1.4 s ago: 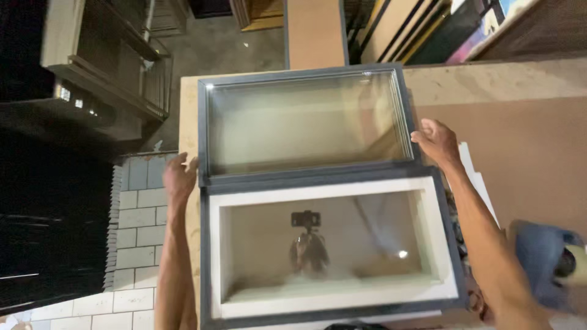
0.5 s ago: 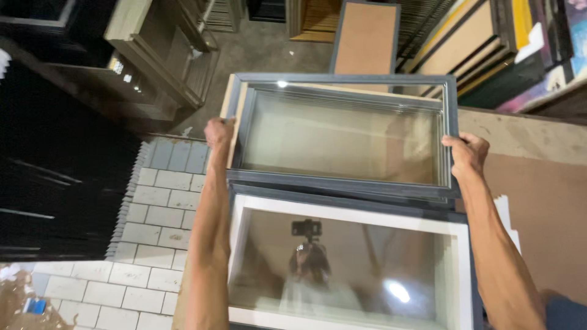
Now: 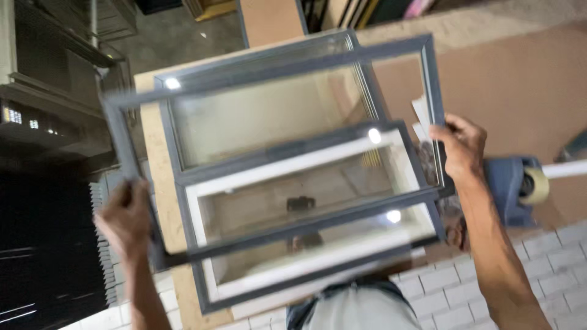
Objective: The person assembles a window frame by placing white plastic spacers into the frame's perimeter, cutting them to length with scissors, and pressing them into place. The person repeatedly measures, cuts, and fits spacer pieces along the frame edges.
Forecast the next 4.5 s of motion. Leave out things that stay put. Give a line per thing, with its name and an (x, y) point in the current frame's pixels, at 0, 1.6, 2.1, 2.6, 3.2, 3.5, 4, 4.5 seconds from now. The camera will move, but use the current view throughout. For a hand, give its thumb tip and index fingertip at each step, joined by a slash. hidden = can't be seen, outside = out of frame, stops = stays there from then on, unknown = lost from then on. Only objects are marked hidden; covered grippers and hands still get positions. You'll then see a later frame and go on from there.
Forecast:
gray frame with glass pane: (280, 151) (334, 207) (341, 197) (298, 206) (321, 206) stops
plaid cloth: (431, 170) (431, 170) (431, 170) (431, 170) (425, 167) (430, 188) (410, 167) (255, 185)
left hand: (140, 186)/(139, 189) (219, 149)/(223, 140) unknown
right hand: (431, 131)/(436, 118) (459, 209)/(454, 203) (435, 201)/(435, 196) (420, 195)/(409, 193) (424, 169)/(425, 155) (426, 193)/(435, 188) (394, 175)/(400, 152) (254, 200)/(244, 167)

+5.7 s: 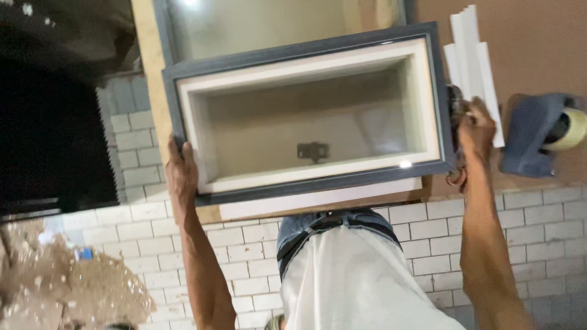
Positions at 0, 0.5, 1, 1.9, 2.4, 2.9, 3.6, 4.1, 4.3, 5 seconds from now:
long white spacer strip: (321, 198) (321, 198) (322, 194) (314, 218) (297, 95) (307, 61) (293, 66) stops
long white spacer strip: hidden hidden hidden (314, 195) (314, 195) (314, 195) (331, 200) (341, 199) (346, 208) (314, 175)
left hand: (186, 143)/(173, 132) (181, 143)/(168, 129) (280, 208)/(278, 195) (270, 224)/(272, 219) (233, 108)/(227, 100) (228, 86)/(218, 68) (299, 215)/(303, 204) (292, 210)/(292, 204) (276, 220)/(273, 220) (219, 196)/(210, 189)
right hand: (457, 110)/(458, 99) (429, 144)/(453, 117) (373, 198)/(374, 177) (379, 211)/(379, 206) (388, 98)/(393, 85) (433, 119)/(439, 110) (412, 201)/(413, 184) (413, 203)/(418, 197) (432, 206)/(433, 200) (428, 160)/(439, 156)

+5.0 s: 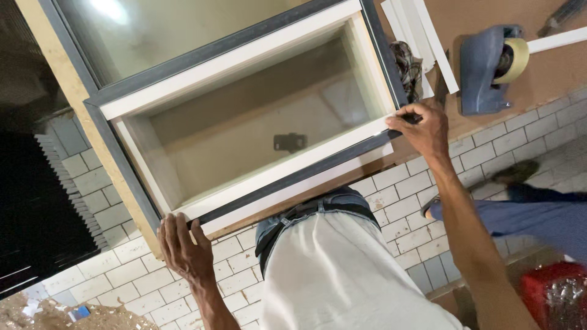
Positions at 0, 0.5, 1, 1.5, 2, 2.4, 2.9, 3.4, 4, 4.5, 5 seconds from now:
short white spacer strip: (437, 44) (437, 44) (468, 38) (456, 24) (433, 38) (371, 68) (374, 73) (373, 72) (363, 71) stops
left hand: (195, 219)/(183, 215) (192, 225)/(179, 222) (261, 169)/(260, 165) (334, 166)/(334, 160) (366, 132)/(366, 120) (344, 72)/(331, 36) (356, 68)/(350, 33) (367, 80)/(357, 41) (352, 136)/(351, 107) (347, 129)/(349, 112) (350, 130)/(356, 114)
right hand: (389, 119)/(399, 112) (440, 133)/(444, 124) (440, 107)/(446, 94) (426, 81)/(434, 76) (409, 103)/(404, 107) (373, 118)/(376, 105) (427, 122)/(434, 112) (484, 149)/(489, 142) (495, 109)/(488, 107) (483, 122)/(480, 115) (477, 127)/(477, 127)

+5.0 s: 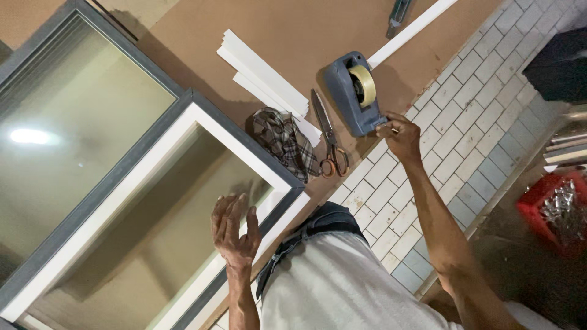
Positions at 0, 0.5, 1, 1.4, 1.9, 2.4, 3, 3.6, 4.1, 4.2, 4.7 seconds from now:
left hand: (249, 208)/(244, 196) (261, 207)/(254, 198) (264, 165)/(251, 154) (227, 166)/(223, 165) (185, 115)/(182, 113) (196, 106)/(193, 105) (199, 112)/(193, 106) (204, 124)/(197, 113) (208, 125)/(199, 108) (210, 127)/(200, 106) (208, 122)/(187, 98)
right hand: (379, 129)/(380, 127) (383, 145)/(381, 140) (298, 148)/(278, 142) (262, 136)/(252, 123) (222, 157)/(217, 129) (225, 158)/(218, 133) (225, 159)/(220, 134) (226, 158)/(218, 131) (228, 157)/(221, 131) (228, 157)/(221, 130) (222, 154)/(215, 127)

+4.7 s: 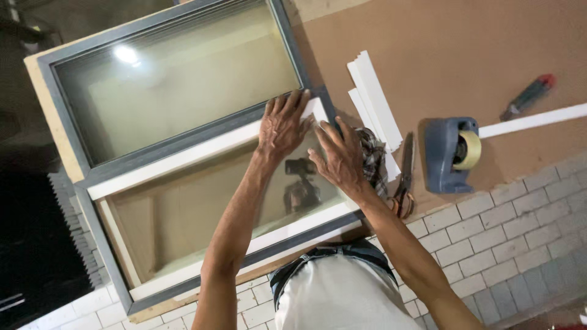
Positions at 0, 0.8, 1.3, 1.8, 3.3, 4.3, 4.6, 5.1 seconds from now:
left hand: (310, 119)/(305, 92) (310, 198)/(308, 178) (299, 217)/(300, 206) (334, 228)/(334, 216) (341, 219)/(342, 216) (326, 216)/(345, 198) (330, 216)/(350, 201) (338, 218)/(357, 211)
right hand: (309, 153)/(317, 127) (461, 179)/(455, 178) (460, 187)/(458, 180) (453, 192)/(453, 191) (368, 239)/(363, 213) (362, 229)/(357, 222) (363, 231)/(358, 223) (378, 248)/(380, 233)

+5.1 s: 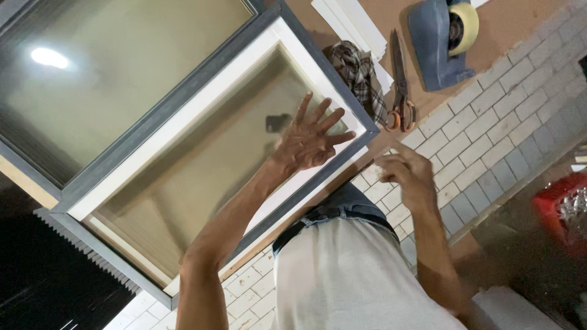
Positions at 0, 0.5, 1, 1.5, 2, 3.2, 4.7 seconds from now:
left hand: (341, 146)/(359, 132) (350, 133)/(352, 128) (357, 142)/(343, 122) (377, 158)/(377, 153) (386, 177)/(382, 167) (227, 216)/(221, 218) (286, 209)/(277, 206)
right hand: (389, 162)/(386, 147) (438, 166)/(438, 153) (466, 70)/(460, 64) (449, 74)/(448, 65) (445, 80)/(444, 79) (248, 166)/(233, 166) (364, 36)/(372, 25)

